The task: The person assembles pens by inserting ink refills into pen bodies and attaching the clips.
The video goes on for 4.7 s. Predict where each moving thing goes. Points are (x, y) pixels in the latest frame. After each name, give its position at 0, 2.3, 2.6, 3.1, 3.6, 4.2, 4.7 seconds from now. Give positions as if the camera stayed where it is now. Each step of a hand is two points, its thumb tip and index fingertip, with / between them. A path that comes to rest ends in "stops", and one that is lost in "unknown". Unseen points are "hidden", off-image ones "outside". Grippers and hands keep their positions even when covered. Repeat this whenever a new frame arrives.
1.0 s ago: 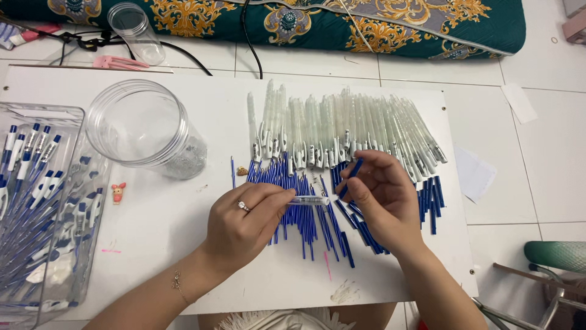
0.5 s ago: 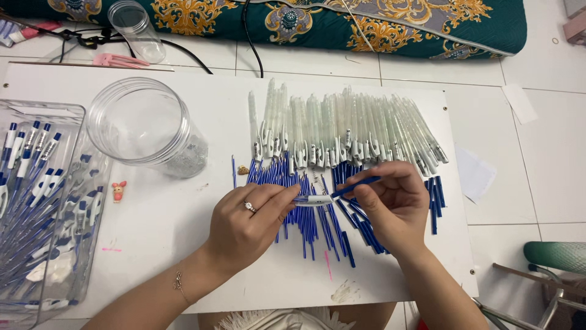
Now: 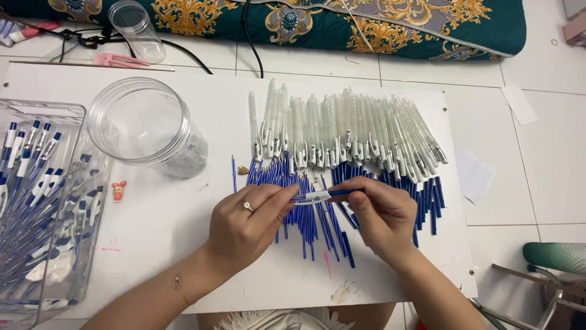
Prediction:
right hand: (352, 192)/(343, 186) (290, 220)/(284, 213) (306, 201)/(299, 196) (318, 196)/(321, 189) (326, 190)/(326, 187) (331, 186)/(331, 185) (321, 185)/(317, 179)

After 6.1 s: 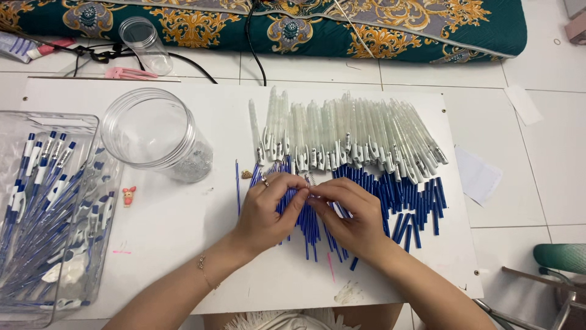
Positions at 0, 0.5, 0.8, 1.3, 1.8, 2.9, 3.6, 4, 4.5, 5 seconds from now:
thin blue ink refill: (289, 195) (307, 192) (307, 192) (303, 194) (297, 197) (294, 196) (270, 224) (368, 195) hidden hidden
clear pen barrel with white clip: hidden hidden hidden hidden hidden (321, 198) (307, 217) (323, 215) (304, 187) (304, 191)
left hand: (305, 188)/(308, 187) (300, 189)/(318, 188) (304, 195)/(320, 194) (304, 201)/(316, 196) (298, 196)/(301, 200) (298, 195)/(300, 199) (276, 187)/(299, 202) (314, 230)/(327, 204) (300, 207)/(306, 198) (296, 199)/(304, 191)
right hand: (311, 199)/(305, 186) (336, 180)/(323, 179) (332, 180)/(315, 182) (321, 196)/(304, 196) (366, 160)/(351, 141) (315, 190)/(313, 184) (305, 222)/(303, 210) (331, 214)/(327, 205) (356, 207)/(355, 206) (345, 214)/(349, 210)

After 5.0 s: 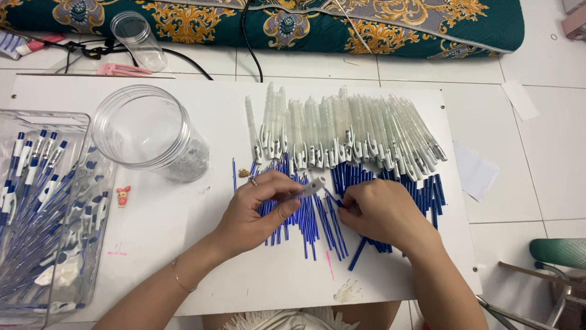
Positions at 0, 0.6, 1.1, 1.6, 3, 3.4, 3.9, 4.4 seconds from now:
clear pen barrel with white clip: (305, 191) (302, 184) (309, 194) (303, 190) (302, 192) (300, 192) (297, 191) (23, 210)
dark blue pen plunger: (340, 204) (372, 183) (360, 191) (347, 190) (338, 191) (333, 191) hidden hidden
left hand: (297, 199)/(304, 191) (285, 188)/(302, 178) (290, 193)/(303, 184) (280, 188)/(294, 180) (281, 189)/(286, 188) (278, 189)/(285, 187) (269, 183)/(282, 182) (23, 224)/(27, 226)
right hand: (346, 213)/(350, 210) (368, 186)/(374, 164) (362, 193)/(373, 185) (353, 190)/(348, 184) (344, 188)/(332, 186) (337, 190)/(328, 183) (328, 192)/(324, 179) (324, 194)/(318, 182)

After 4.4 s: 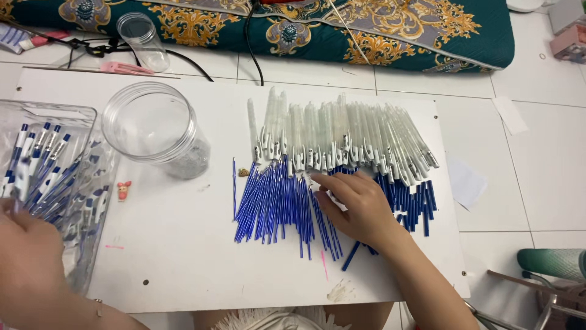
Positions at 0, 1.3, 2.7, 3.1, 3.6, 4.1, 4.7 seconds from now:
clear pen barrel with white clip: hidden hidden hidden hidden hidden (433, 155) (326, 200)
left hand: (18, 211)/(22, 214) (249, 195)/(241, 199) (299, 208)/(306, 203) (296, 206)/(295, 211) (298, 209)/(298, 214) (298, 210)/(299, 213) (306, 212)/(314, 206)
right hand: (318, 191)/(314, 180) (322, 211)/(324, 207) (308, 208)/(303, 195) (364, 165)/(379, 144) (387, 172)/(394, 159) (447, 165)/(440, 166) (337, 198)/(332, 192)

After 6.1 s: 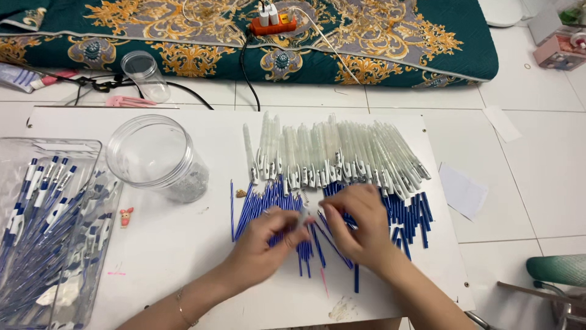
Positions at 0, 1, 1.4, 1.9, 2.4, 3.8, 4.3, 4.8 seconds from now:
clear pen barrel with white clip: (303, 218) (301, 215) (297, 209) (298, 207) (299, 209) (304, 213) stops
left hand: (303, 232)/(310, 222) (289, 224)/(300, 212) (288, 216)/(295, 207) (287, 215)/(294, 204) (285, 214)/(295, 200) (277, 213)/(291, 204) (273, 212)/(290, 205) (281, 213)/(290, 206)
right hand: (325, 207)/(321, 210) (320, 202)/(329, 202) (320, 202)/(324, 188) (335, 203)/(343, 189) (330, 201)/(321, 199) (339, 210)/(334, 200) (327, 213)/(325, 206) (324, 217)/(322, 208)

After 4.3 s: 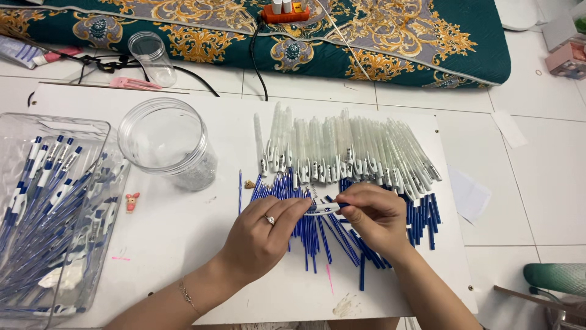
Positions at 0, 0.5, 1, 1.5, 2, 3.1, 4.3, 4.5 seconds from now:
clear pen barrel with white clip: (319, 209) (316, 210) (233, 157) hidden hidden hidden hidden hidden
left hand: (288, 206)/(306, 199) (295, 207)/(305, 201) (194, 168)/(192, 159) (74, 206)/(60, 192) (211, 185)/(198, 200) (249, 196)/(247, 184) (298, 219)/(298, 214) (296, 216)/(294, 214)
right hand: (341, 210)/(339, 202) (338, 213)/(337, 204) (325, 210)/(324, 197) (314, 216)/(307, 213) (316, 199)/(315, 192) (335, 189)/(333, 186) (314, 216)/(304, 207) (353, 184)/(341, 165)

